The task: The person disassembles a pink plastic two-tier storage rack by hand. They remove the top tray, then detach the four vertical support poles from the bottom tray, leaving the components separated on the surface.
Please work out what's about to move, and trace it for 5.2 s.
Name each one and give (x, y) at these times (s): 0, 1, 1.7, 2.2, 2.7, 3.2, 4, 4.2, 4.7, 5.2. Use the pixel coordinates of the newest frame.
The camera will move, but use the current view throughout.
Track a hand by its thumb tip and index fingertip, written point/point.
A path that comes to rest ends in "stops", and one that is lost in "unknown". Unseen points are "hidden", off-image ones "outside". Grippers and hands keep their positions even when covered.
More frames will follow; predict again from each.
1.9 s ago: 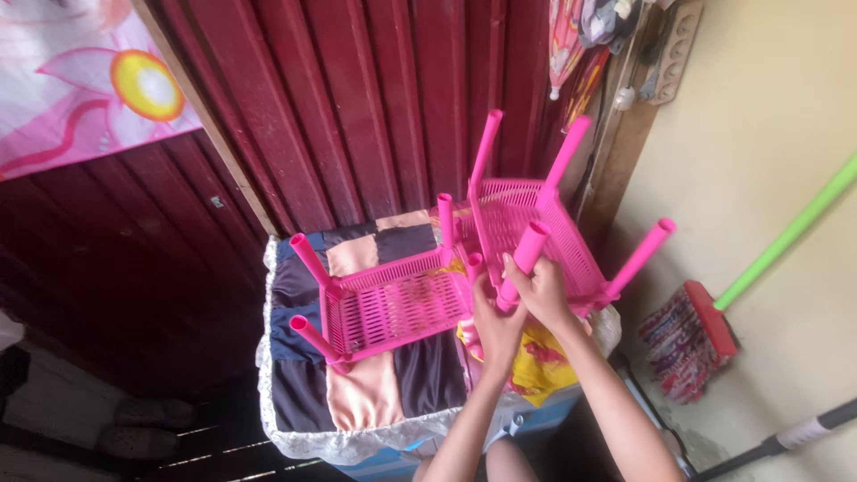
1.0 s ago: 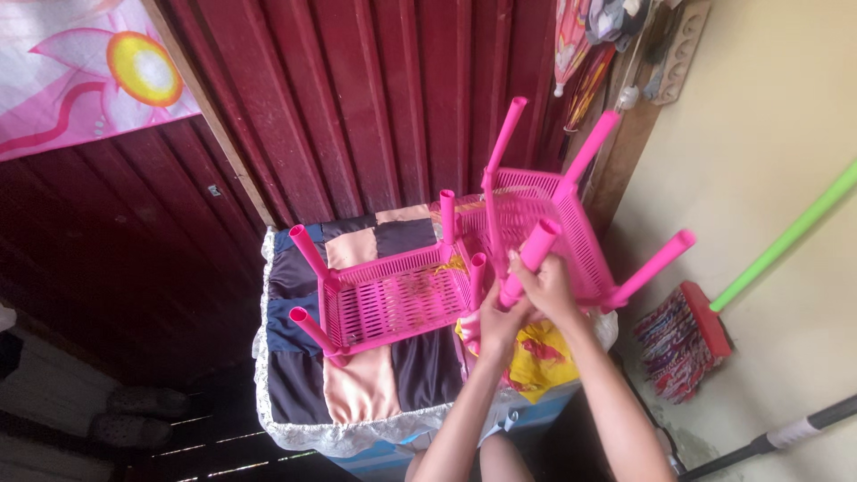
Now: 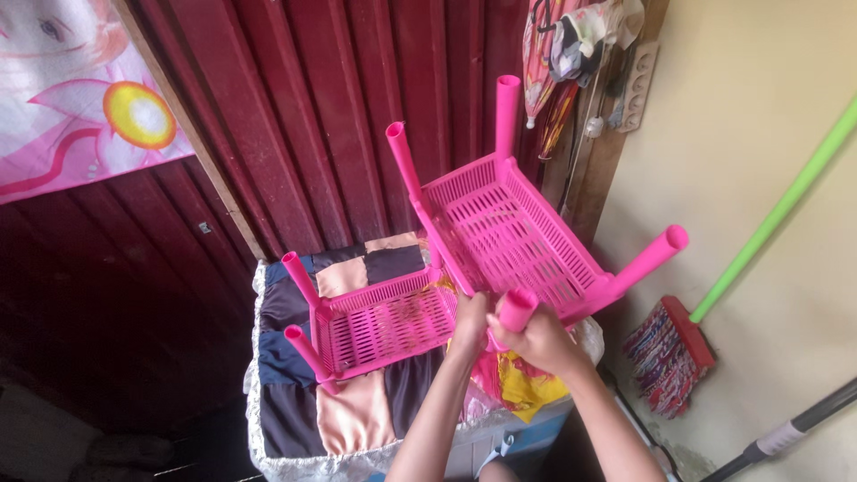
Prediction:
pink plastic basket tray: (509, 244) (516, 262) (523, 258) (515, 263) (519, 278) (520, 239) (479, 253) (495, 258) (492, 251) (503, 253)
pink plastic support pole: (513, 316) (556, 296) (524, 303) (545, 297) (589, 270) (598, 447) hidden hidden hidden hidden
pink plastic support pole: (647, 262) (661, 266) (660, 289) (651, 301) (655, 295) (664, 256) (601, 261) (622, 268) (611, 303) (588, 309)
pink plastic support pole: (506, 118) (531, 153) (559, 148) (554, 184) (551, 194) (562, 101) (504, 127) (525, 133) (581, 149) (600, 151)
pink plastic support pole: (406, 163) (450, 152) (465, 148) (478, 167) (483, 175) (449, 109) (401, 137) (420, 141) (477, 113) (490, 122)
left hand: (485, 296)/(492, 278) (528, 350)/(483, 294) (531, 336)/(497, 305) (536, 339)/(509, 315) (533, 343)/(500, 306) (508, 315)/(478, 289) (471, 320)/(446, 304) (476, 321)/(444, 303) (524, 328)/(490, 302) (525, 332)/(491, 305)
right hand: (490, 322)/(501, 324) (531, 292)/(531, 294) (504, 305)/(510, 305) (523, 294)/(525, 303) (556, 266)/(555, 279) outside/(625, 440) (594, 280)/(592, 256) (582, 277)/(587, 278) (565, 293)/(580, 311) (554, 294)/(569, 319)

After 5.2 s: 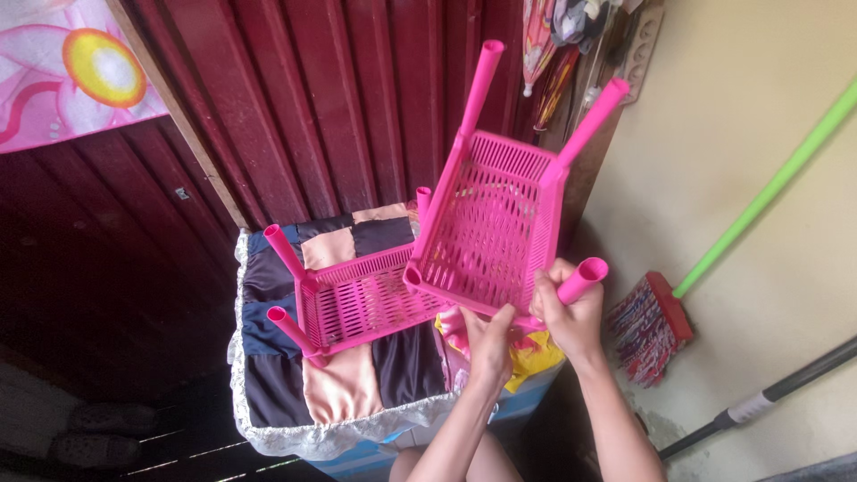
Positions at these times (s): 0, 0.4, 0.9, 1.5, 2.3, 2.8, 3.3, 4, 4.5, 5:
pink plastic basket tray: (489, 228) (481, 218) (481, 232) (484, 231) (478, 197) (461, 205) (433, 216) (424, 311) (440, 334) (423, 337)
pink plastic support pole: (573, 285) (590, 284) (589, 276) (586, 289) (535, 328) (534, 312) (574, 282) (545, 241) (496, 224) (500, 223)
pink plastic support pole: (593, 122) (584, 103) (585, 153) (594, 146) (617, 82) (596, 122) (484, 55) (284, 269) (285, 367) (255, 342)
pink plastic support pole: (479, 87) (466, 69) (495, 96) (500, 87) (467, 45) (489, 55) (338, 74) (270, 426) outside hidden
left hand: (509, 308)/(475, 280) (527, 311)/(478, 273) (536, 329)/(457, 290) (537, 334)/(461, 292) (487, 300)/(490, 296) (475, 301)/(458, 286) (499, 339)/(477, 299) (500, 245)/(481, 249) (479, 254)/(468, 241) (468, 246)/(460, 255)
right hand: (539, 269)/(554, 295) (548, 271)/(565, 294) (553, 264)/(569, 288) (550, 274)/(567, 298) (500, 305)/(510, 325) (499, 292)/(507, 309) (532, 275)/(551, 296) (508, 233)/(523, 256) (468, 196)/(473, 228) (472, 205)/(480, 237)

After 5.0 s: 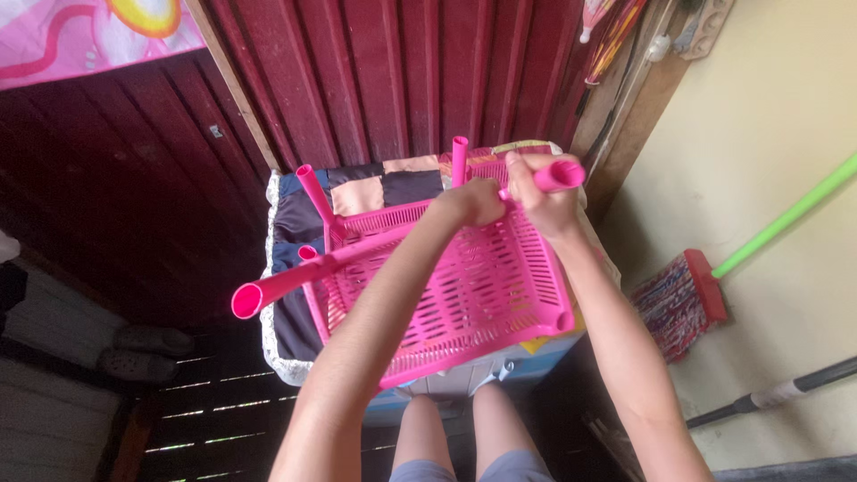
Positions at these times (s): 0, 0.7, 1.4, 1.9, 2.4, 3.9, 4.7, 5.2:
pink plastic basket tray: (449, 295) (449, 302) (431, 294) (395, 308) (407, 303) (501, 305) (493, 336) (493, 317)
pink plastic support pole: (546, 181) (550, 189) (551, 182) (544, 198) hidden (527, 234) stops
pink plastic support pole: (281, 284) (291, 288) (286, 291) (277, 309) (278, 307) (445, 201) (594, 173) (525, 213)
pink plastic support pole: hidden hidden hidden hidden hidden (428, 383) (425, 404) (405, 386)
left hand: (504, 206)/(493, 214) (503, 213)/(501, 212) (493, 215)/(484, 222) (460, 239)/(454, 239) (467, 226)/(461, 231) (421, 252)/(426, 232) (401, 264)/(416, 251) (400, 263)/(401, 235)
right hand: (517, 159)/(522, 195) (525, 164)/(531, 196) (519, 160)/(522, 184) (524, 199)/(528, 194) (524, 220)/(523, 209) (390, 207)/(403, 232) (519, 151)/(528, 194) (520, 220)/(529, 220)

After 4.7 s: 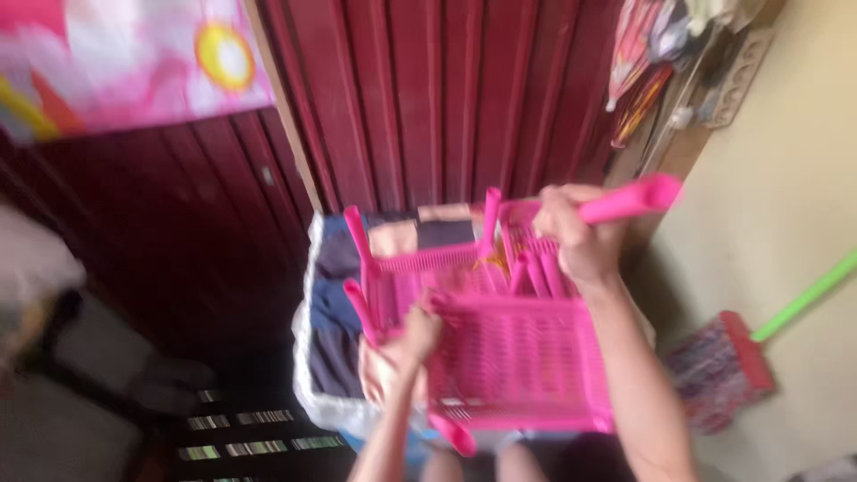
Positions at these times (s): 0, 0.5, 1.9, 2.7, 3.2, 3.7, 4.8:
pink plastic basket tray: (520, 364) (519, 345) (597, 348) (583, 320) (563, 339) (558, 320) (544, 371)
pink plastic support pole: (613, 205) (549, 243) hidden hidden hidden hidden (565, 269)
pink plastic support pole: (453, 432) (433, 413) (511, 356) (501, 294) (581, 203) (566, 223) (584, 264)
left hand: (429, 292)/(443, 280) (428, 291)/(429, 265) (505, 408)/(485, 329) (488, 323)/(485, 303) (481, 337)/(477, 337) (478, 338)/(474, 335) (434, 373)/(429, 367)
right hand: (542, 186)/(551, 224) (544, 250)/(552, 250) (477, 346)/(472, 358) (476, 271)/(492, 305) (545, 178)/(560, 219) (543, 224)/(552, 214) (635, 329)/(614, 298)

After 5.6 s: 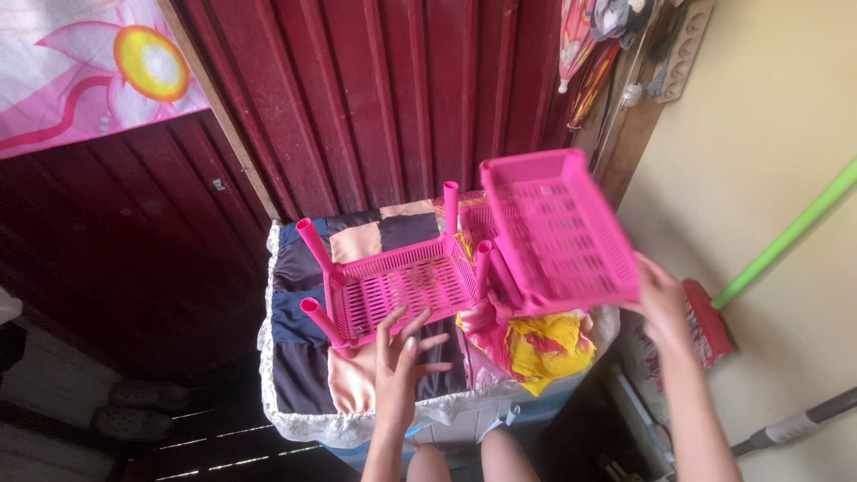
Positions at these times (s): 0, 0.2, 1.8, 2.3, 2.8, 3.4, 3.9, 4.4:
pink plastic basket tray: (560, 230) (530, 239) (539, 251) stops
pink plastic basket tray with stains: (402, 291) (402, 291) hidden (419, 286) (407, 289) (400, 290) (406, 290) (409, 304)
pink plastic support pole: (323, 321) (323, 321) hidden (342, 314) (336, 310) (327, 308) (331, 304) (312, 235)
pink plastic support pole: (482, 270) (482, 270) (482, 270) (482, 270) (468, 294) (468, 293) (481, 295) (491, 292)
left hand: (412, 339)/(405, 309) (394, 345)/(391, 320) unknown
right hand: (640, 265)/(631, 256) (602, 258)/(593, 252) (328, 343)/(346, 285) (313, 297)/(324, 309) (316, 275)/(331, 295) (307, 280)/(326, 297) (311, 284)/(327, 293) (297, 225)/(314, 243)

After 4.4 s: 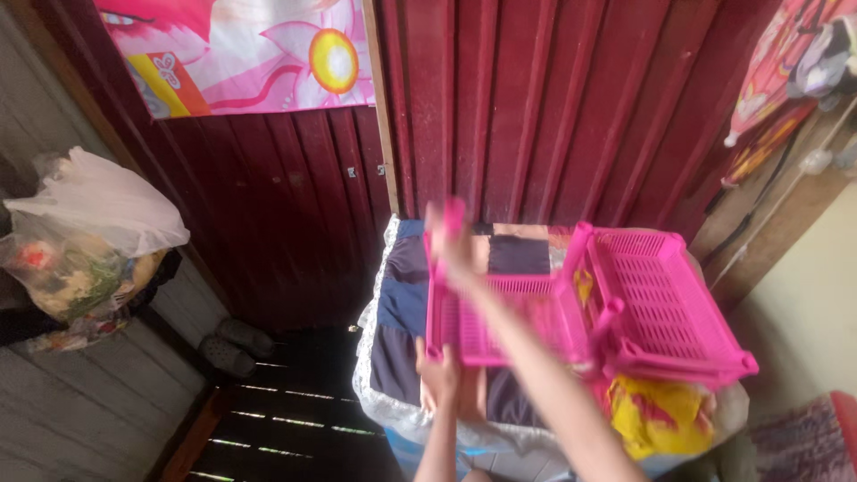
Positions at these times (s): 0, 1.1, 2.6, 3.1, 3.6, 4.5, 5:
pink plastic basket tray with stains: (506, 319) (505, 315) (508, 319) (505, 318) (482, 313) (477, 306) (466, 309)
pink plastic support pole: (451, 228) (666, 277) (638, 315) (647, 321) stops
pink plastic support pole: (605, 329) (595, 323) (595, 323) (593, 316) (561, 304) (542, 296) (584, 278)
left hand: (447, 339)/(426, 332) (452, 352)/(428, 349) (518, 363)/(501, 358) (558, 362)/(536, 340) (533, 351)/(547, 356) (529, 354)/(541, 356) (518, 347)/(527, 352)
right hand: (432, 217)/(443, 237) (648, 276)/(666, 248) (625, 304)/(647, 285) (569, 308)/(576, 286) (540, 286)/(550, 296) (540, 291)/(537, 301) (564, 279)/(566, 295)

